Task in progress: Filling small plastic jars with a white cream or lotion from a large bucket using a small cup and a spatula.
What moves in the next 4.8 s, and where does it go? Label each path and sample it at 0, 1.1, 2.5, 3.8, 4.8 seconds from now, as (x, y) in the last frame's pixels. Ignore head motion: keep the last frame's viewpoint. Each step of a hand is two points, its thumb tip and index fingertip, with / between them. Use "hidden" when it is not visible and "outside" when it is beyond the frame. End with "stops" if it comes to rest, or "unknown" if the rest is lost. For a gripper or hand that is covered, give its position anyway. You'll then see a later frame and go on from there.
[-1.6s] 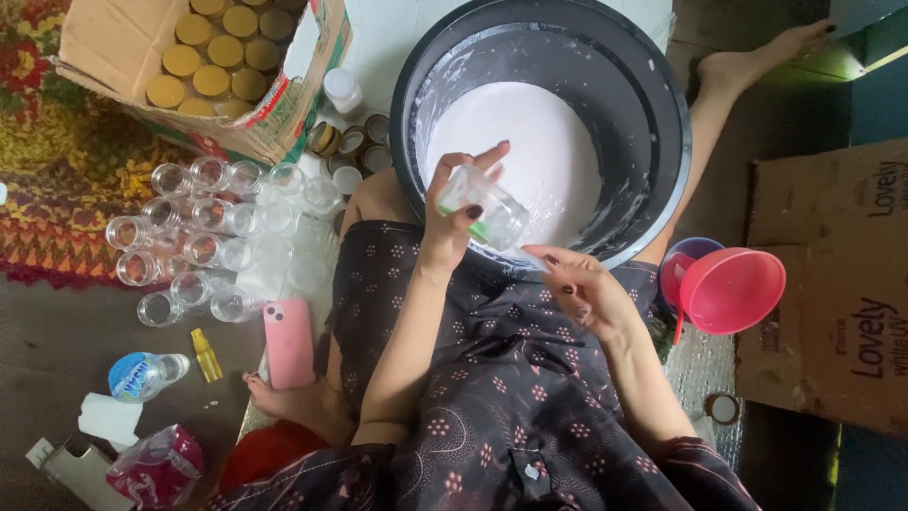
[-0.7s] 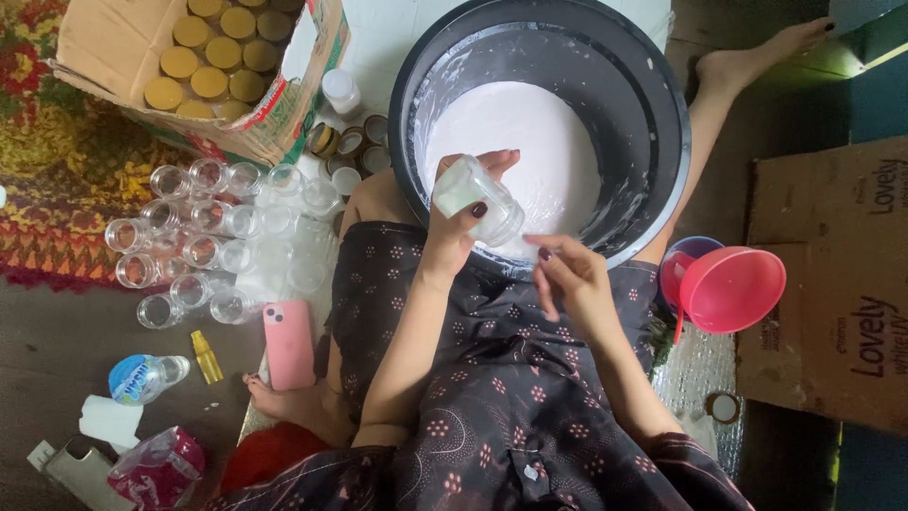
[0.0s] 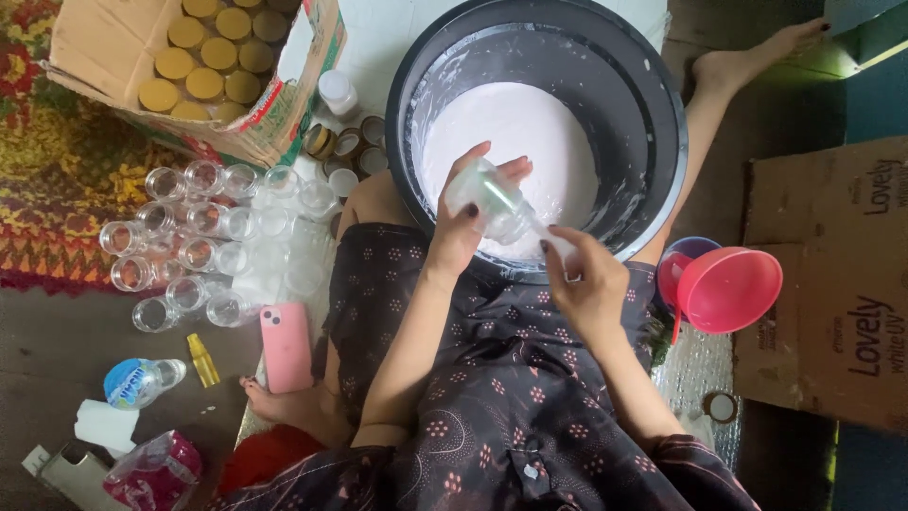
green spatula with translucent handle: (533, 226) (505, 245) (518, 245) (519, 234) (527, 231)
left hand: (479, 215)/(487, 143) (477, 204)/(478, 175) (492, 228)/(488, 154) (506, 224)/(485, 162) (471, 216)/(468, 140)
right hand: (548, 244)/(549, 225) (522, 265)/(519, 249) (548, 259)/(536, 247) (549, 249)/(534, 243) (557, 242)/(545, 231)

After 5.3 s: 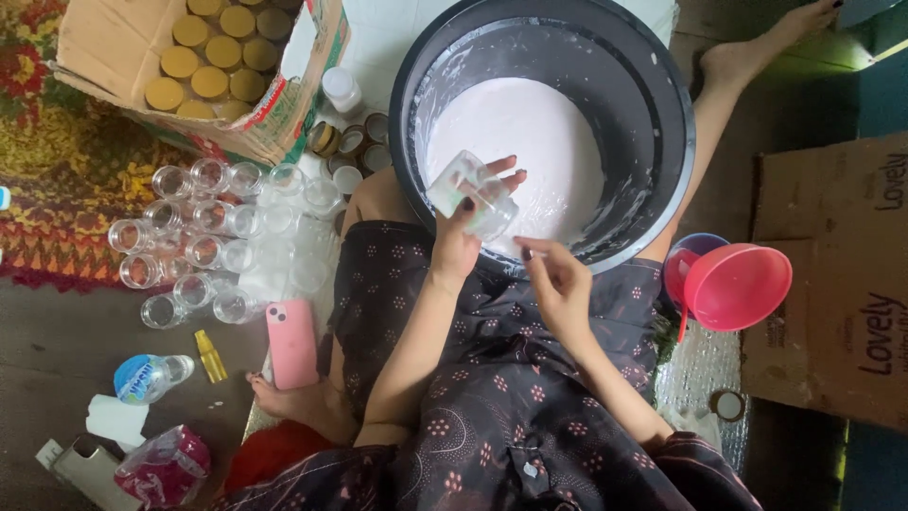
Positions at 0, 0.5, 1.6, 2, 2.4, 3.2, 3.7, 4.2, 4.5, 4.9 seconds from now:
clear plastic jar: (472, 196) (491, 182) (478, 194) (492, 182) (477, 198) (484, 194) (489, 189) (500, 184) (504, 176) (483, 193)
green spatula with translucent handle: (499, 238) (538, 219) (510, 240) (531, 212) (509, 244) (523, 229) (524, 237) (540, 221) (551, 221) (517, 244)
left hand: (469, 208)/(484, 161) (464, 177)/(481, 149) (485, 186)/(467, 155) (480, 180)/(471, 140) (483, 195)/(466, 152) (477, 202)/(485, 144) (492, 207)/(486, 148) (483, 203)/(491, 147) (493, 194)/(493, 153) (478, 198)/(484, 152)
right hand: (524, 256)/(516, 241) (563, 229)/(553, 217) (516, 257)/(511, 244) (538, 232)/(545, 215) (516, 263)/(513, 246) (531, 253)/(532, 232) (540, 250)/(527, 238) (554, 242)/(545, 234) (556, 241)/(560, 223) (521, 260)/(521, 243)

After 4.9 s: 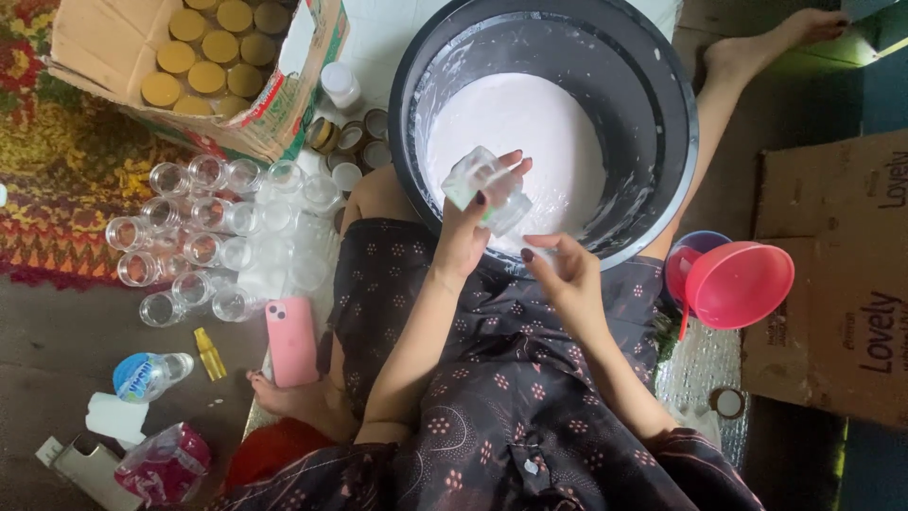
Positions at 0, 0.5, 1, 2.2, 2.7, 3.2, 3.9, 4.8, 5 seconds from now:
clear plastic jar: (487, 192) (503, 179) (488, 199) (496, 173) (476, 194) (486, 193) (494, 189) (429, 170) (430, 172)
green spatula with translucent handle: (521, 243) (547, 215) (521, 245) (539, 207) (510, 243) (531, 221) (537, 211) (627, 230) (635, 235)
left hand: (482, 197)/(488, 150) (463, 187)/(488, 141) (477, 210)/(480, 156) (474, 178)/(478, 160) (487, 185)/(474, 159) (464, 186)/(475, 140) (468, 191)/(485, 136) (406, 157)/(423, 145) (408, 158)/(423, 145)
right hand: (525, 259)/(525, 242) (550, 233)/(556, 217) (538, 257)/(526, 246) (548, 226)/(551, 210) (525, 254)/(517, 241) (536, 237)/(537, 218) (545, 229)/(546, 213) (643, 232)/(632, 235) (658, 231)/(640, 238)

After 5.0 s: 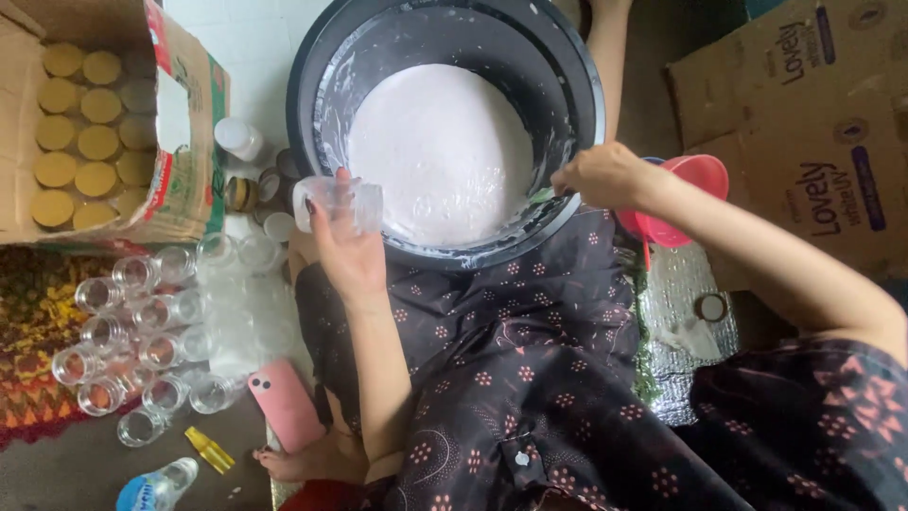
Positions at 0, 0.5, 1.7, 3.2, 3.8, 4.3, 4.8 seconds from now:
clear plastic jar: (338, 206) (324, 210) (314, 217) (355, 194) (393, 204) (388, 219) (369, 218)
green spatula with translucent handle: (563, 189) (591, 134) (434, 176) (544, 215) (481, 233) (470, 207) (477, 232)
left hand: (309, 202)/(321, 182) (293, 225)/(300, 191) (277, 230)/(287, 199) (308, 211)/(328, 175) (347, 213)/(377, 184) (349, 224)/(364, 182) (360, 249)/(326, 183)
right hand: (581, 178)/(569, 189) (599, 119)/(591, 120) (458, 183)/(440, 176) (577, 219)/(548, 211) (544, 235)/(523, 249) (557, 214)/(509, 195) (543, 238)/(504, 230)

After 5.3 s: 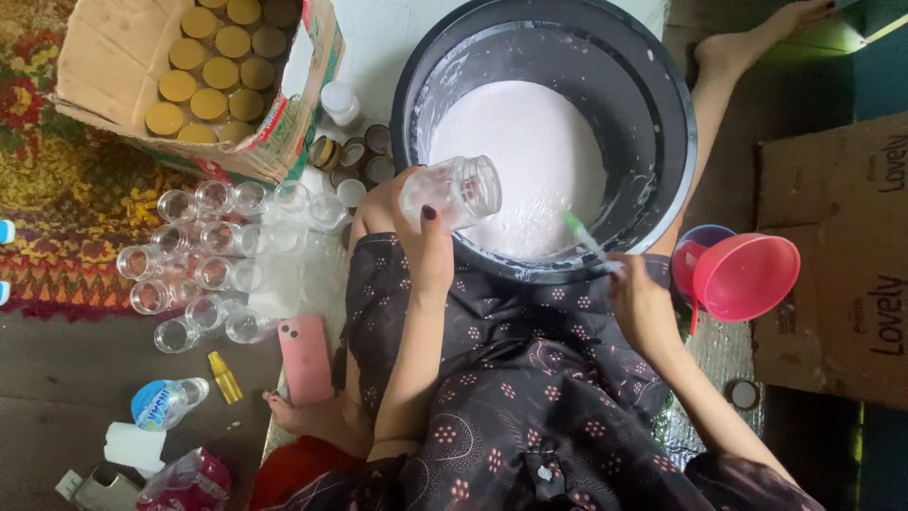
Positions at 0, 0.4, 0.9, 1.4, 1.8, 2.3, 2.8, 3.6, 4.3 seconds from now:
clear plastic jar: (451, 194) (474, 198) (484, 201) (441, 196) (449, 209) (471, 235) (462, 230) (453, 207) (449, 206)
green spatula with translucent handle: (597, 251) (605, 193) (549, 235) (601, 250) (587, 237) (539, 239) (551, 267) (592, 220) (590, 259)
left hand: (435, 207)/(418, 167) (495, 220)/(444, 164) (507, 224)/(451, 171) (400, 202)/(413, 155) (420, 205)/(429, 172) (456, 228)/(465, 182) (457, 244)/(442, 190) (448, 217)/(428, 170) (378, 217)/(420, 151)
right hand: (616, 278)/(613, 258) (653, 229)/(625, 212) (607, 253)/(569, 246) (634, 267)/(618, 253) (645, 259)/(642, 260) (588, 265)/(578, 235) (611, 279)/(578, 267) (651, 252)/(620, 238) (632, 280)/(610, 262)

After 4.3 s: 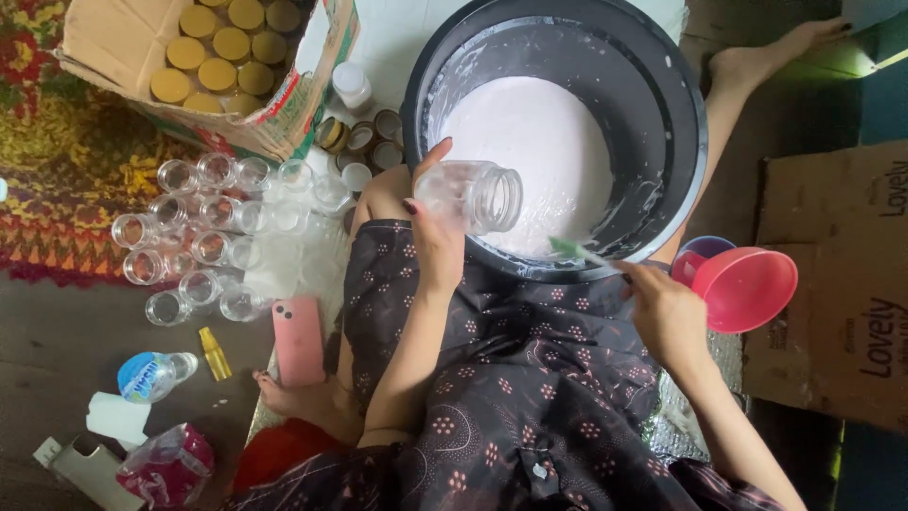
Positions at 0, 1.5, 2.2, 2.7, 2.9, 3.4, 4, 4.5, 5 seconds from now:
clear plastic jar: (468, 197) (487, 201) (481, 190) (488, 193) (493, 195) (482, 191) (494, 195) stops
green spatula with translucent handle: (599, 261) (517, 245) (509, 243) (529, 230) (531, 235) (519, 240) (529, 239) (529, 241) (521, 243)
left hand: (397, 202)/(441, 138) (433, 208)/(477, 145) (437, 193)/(463, 136) (449, 195)/(474, 143) (450, 199)/(480, 144) (442, 194)/(468, 140) (449, 198)/(479, 141) (453, 188)/(479, 147) (449, 185)/(483, 144)
right hand: (639, 285)/(618, 266) (565, 267)/(537, 256) (557, 272)/(521, 273) (562, 267)/(555, 247) (549, 262)/(537, 247) (565, 272)/(543, 260) (570, 271)/(541, 252) (568, 270)/(541, 255) (568, 272)/(537, 260)

